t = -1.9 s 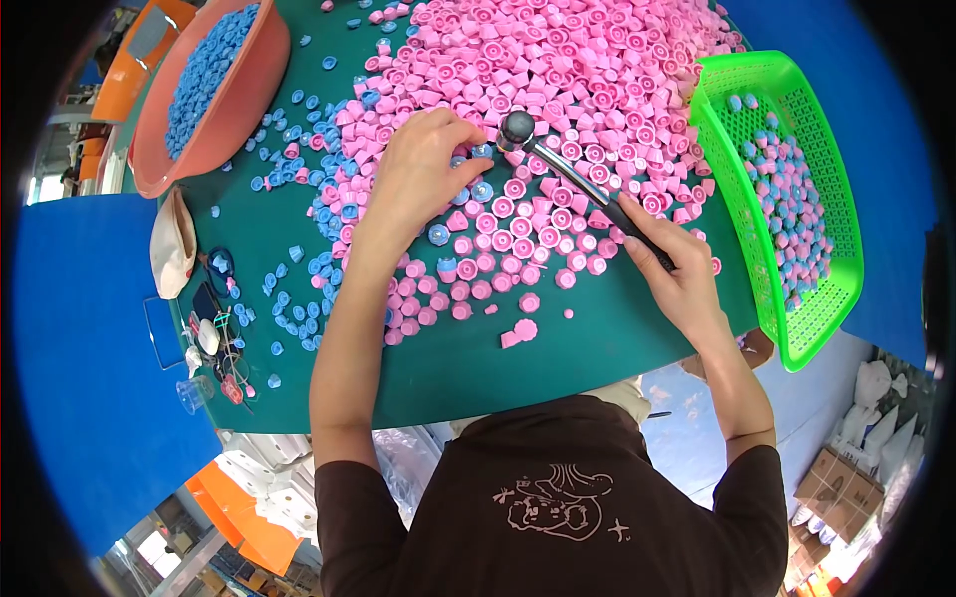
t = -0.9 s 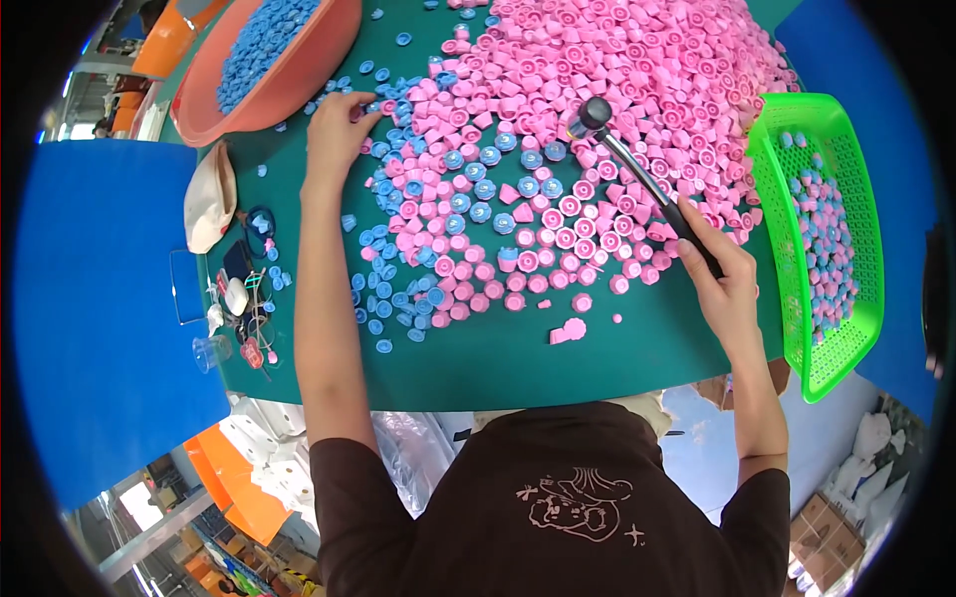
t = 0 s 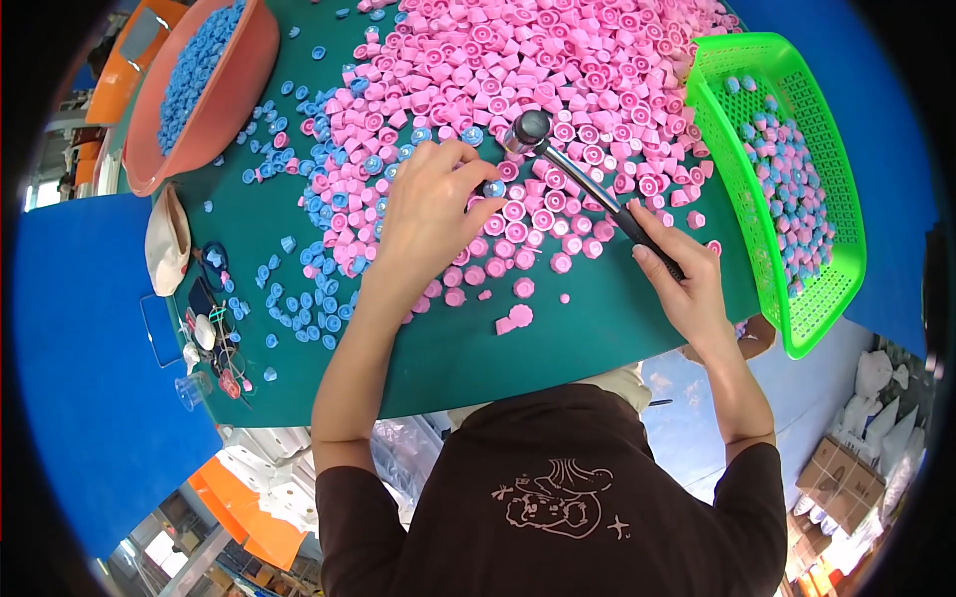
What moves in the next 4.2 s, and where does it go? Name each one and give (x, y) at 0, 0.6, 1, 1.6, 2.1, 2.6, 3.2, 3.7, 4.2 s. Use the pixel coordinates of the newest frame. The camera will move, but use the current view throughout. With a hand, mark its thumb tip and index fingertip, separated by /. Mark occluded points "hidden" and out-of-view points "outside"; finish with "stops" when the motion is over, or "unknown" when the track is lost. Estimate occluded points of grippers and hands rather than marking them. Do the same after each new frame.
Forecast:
mallet with black grip: (595, 191) (588, 185) (594, 179) (594, 194) (593, 202) (571, 226) (591, 179) (592, 192) (612, 193)
left hand: (493, 205)/(487, 178) (281, 159)/(274, 155) (305, 179)/(304, 158) (433, 209)/(432, 195) (475, 218)/(466, 199) (481, 220)/(469, 196) (283, 179)/(276, 172) (317, 190)/(307, 180) (292, 189)/(286, 179)
right hand: (637, 253)/(634, 204) (639, 249)/(633, 201) (637, 243)/(635, 197) (638, 257)/(636, 206) (636, 265)/(633, 215) (624, 279)/(616, 231) (633, 250)/(630, 201) (630, 255)/(626, 205) (648, 258)/(647, 208)

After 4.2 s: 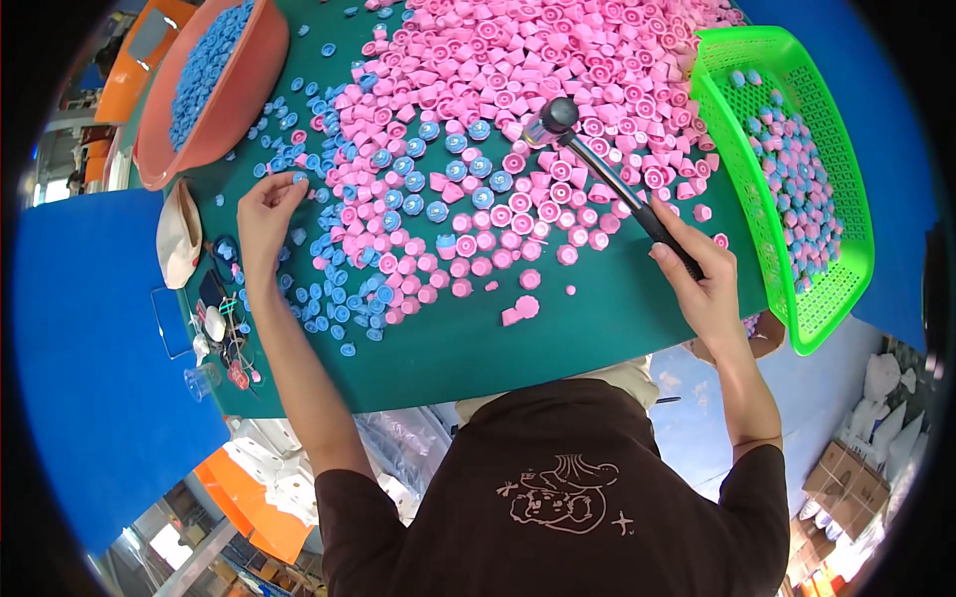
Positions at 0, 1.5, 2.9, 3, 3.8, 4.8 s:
mallet with black grip: (618, 187) (605, 191) (639, 172) (641, 171) (626, 176) (598, 160)
left hand: (303, 183)/(296, 174) (503, 166)/(485, 148) (523, 147)/(512, 129) (530, 151)/(519, 133) (530, 145)/(522, 121) (304, 182)/(295, 188)
right hand: (655, 252)/(654, 202) (650, 256)/(647, 206) (671, 237)/(674, 191) (673, 238)/(675, 191) (665, 240)/(667, 192) (644, 222)/(637, 173)

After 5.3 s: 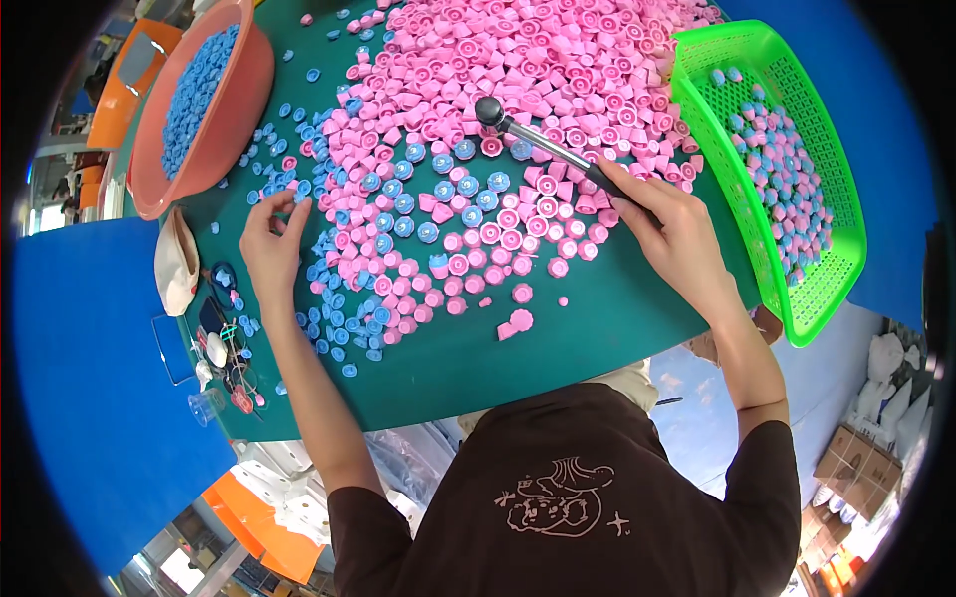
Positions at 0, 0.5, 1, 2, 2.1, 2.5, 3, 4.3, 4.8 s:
mallet with black grip: (565, 154) (594, 165) (590, 173) (578, 153) (581, 150) (563, 161) (556, 154) (587, 148) (588, 147)
blue plastic cap: hidden hidden hidden hidden hidden hidden (374, 141) (491, 129) (495, 129)
left hand: (311, 205)/(298, 193) (490, 158)/(483, 137) (492, 159)/(483, 136) (330, 235)/(325, 226) (329, 236)/(324, 227) (333, 238)/(319, 226) (377, 152)/(366, 140) (465, 132)/(466, 105) (481, 138)/(475, 125)
right hand: (625, 209)/(606, 162) (643, 227)/(635, 177) (639, 229)/(631, 182) (628, 210)/(619, 162) (628, 208)/(619, 161) (624, 213)/(607, 165) (619, 203)/(599, 159) (642, 209)/(632, 162) (641, 211)/(632, 161)

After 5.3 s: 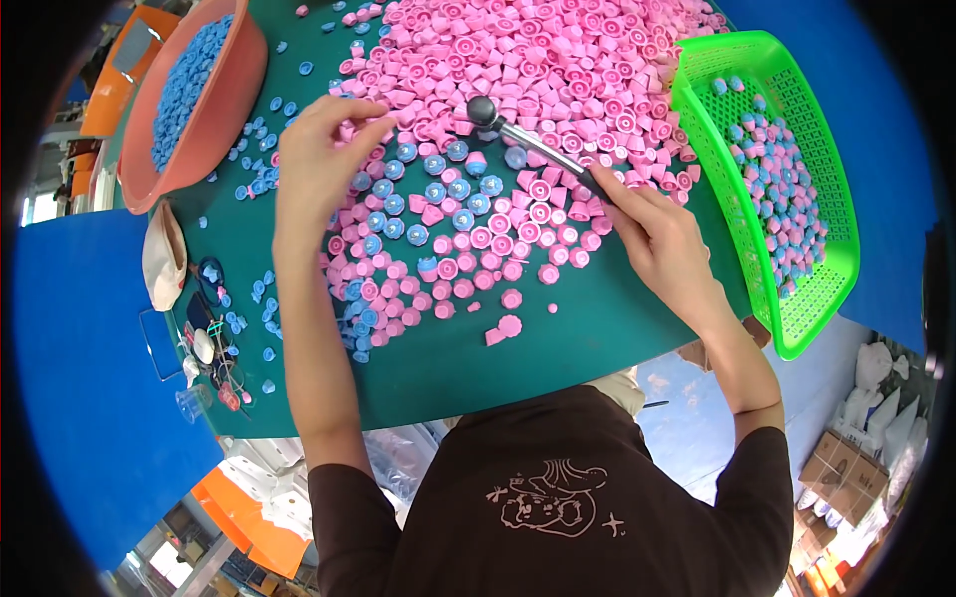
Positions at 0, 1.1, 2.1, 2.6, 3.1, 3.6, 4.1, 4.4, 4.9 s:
mallet with black grip: (556, 157) (565, 174) (506, 229) (530, 207) (518, 232) (498, 241) (550, 181) (542, 181) (585, 157)
blue plastic cap: hidden hidden (410, 253) (419, 232) (427, 228) hidden hidden hidden hidden
left hand: (382, 127)/(374, 115) (300, 202)/(289, 193) (414, 268)/(405, 244) (427, 243)/(411, 224) (436, 241)/(418, 222) (376, 262)/(358, 245) (277, 221)/(270, 218) (300, 184)/(286, 179) (206, 248)/(205, 247)
right hand: (619, 215)/(601, 165) (614, 239)/(605, 190) (581, 275)/(554, 233) (592, 267)/(579, 219) (584, 285)/(566, 238) (577, 282)/(548, 242) (593, 249)/(587, 200) (586, 245)/(581, 199) (616, 219)/(614, 171)

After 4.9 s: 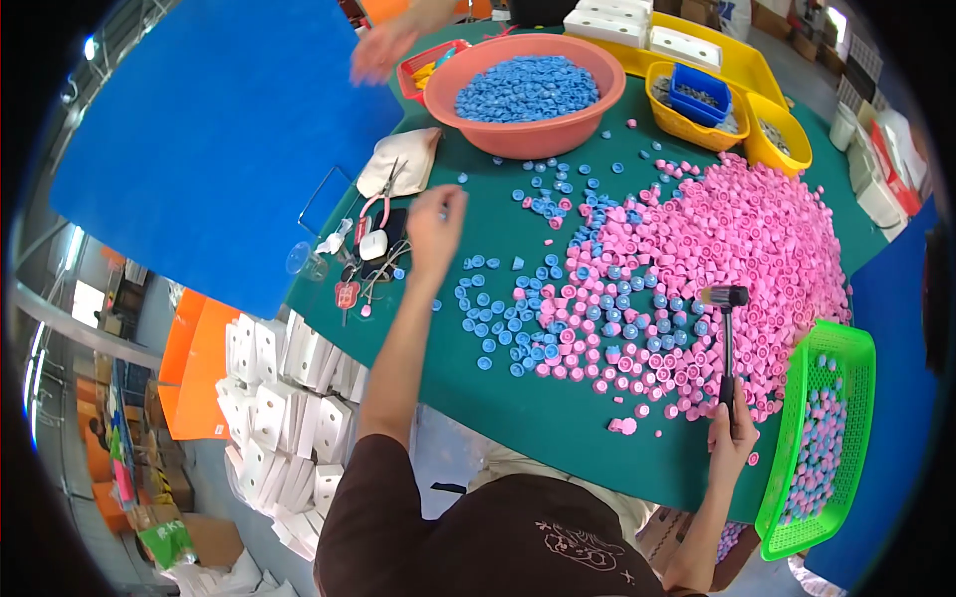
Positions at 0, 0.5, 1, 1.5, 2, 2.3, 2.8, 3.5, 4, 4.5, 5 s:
mallet with black grip: (729, 358) (733, 360) (734, 354) (722, 357) (710, 364) (706, 363) (717, 357) (669, 349) (686, 341) (682, 361) (675, 343)
pink-handled pliers: (378, 200) (381, 200) (295, 261) (329, 300) (338, 301) stops
blue plastic cap: hidden hidden hidden hidden hidden hidden (542, 270) (604, 301) (622, 308) (619, 309) hidden
left hand: (460, 196)/(455, 193) (391, 202)/(374, 201) (315, 266)/(304, 277) (326, 280)/(313, 294) (540, 266)/(536, 257) (553, 278)/(549, 268) (543, 275)/(537, 265) (598, 309)/(605, 290) (615, 316)/(621, 297) (616, 318)/(617, 300) (592, 293)/(589, 278)
right hand: (721, 407)/(737, 377) (724, 410)/(743, 382) (730, 400)/(746, 372) (715, 414)/(734, 382) (706, 421)/(724, 391) (702, 419)/(719, 391) (708, 415)/(725, 386) (683, 410)/(687, 374) (689, 399)/(700, 365) (685, 420)/(697, 388) (684, 407)/(694, 370)

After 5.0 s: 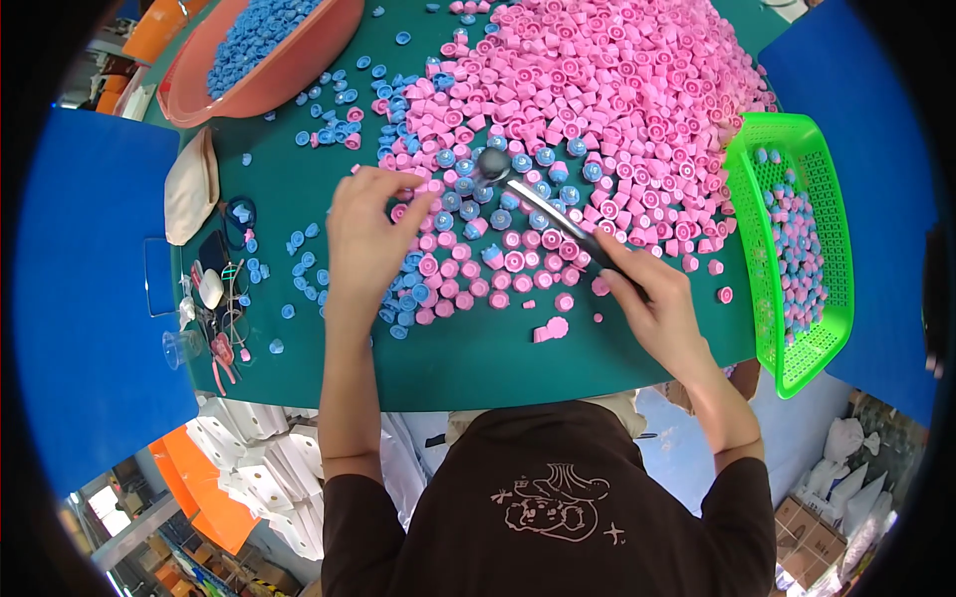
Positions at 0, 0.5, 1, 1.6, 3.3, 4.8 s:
mallet with black grip: (562, 218) (694, 335) (696, 318) stops
left hand: (430, 200)/(417, 184) (485, 188)/(474, 148) (434, 166)/(427, 152) (506, 182)/(511, 144) (448, 165)/(436, 151) (486, 226)/(471, 203)
right hand: (615, 277)/(606, 231) (714, 361)/(724, 337) (580, 175)/(576, 141) (573, 200)/(555, 163) (527, 198)/(523, 180) (552, 225)/(549, 202)

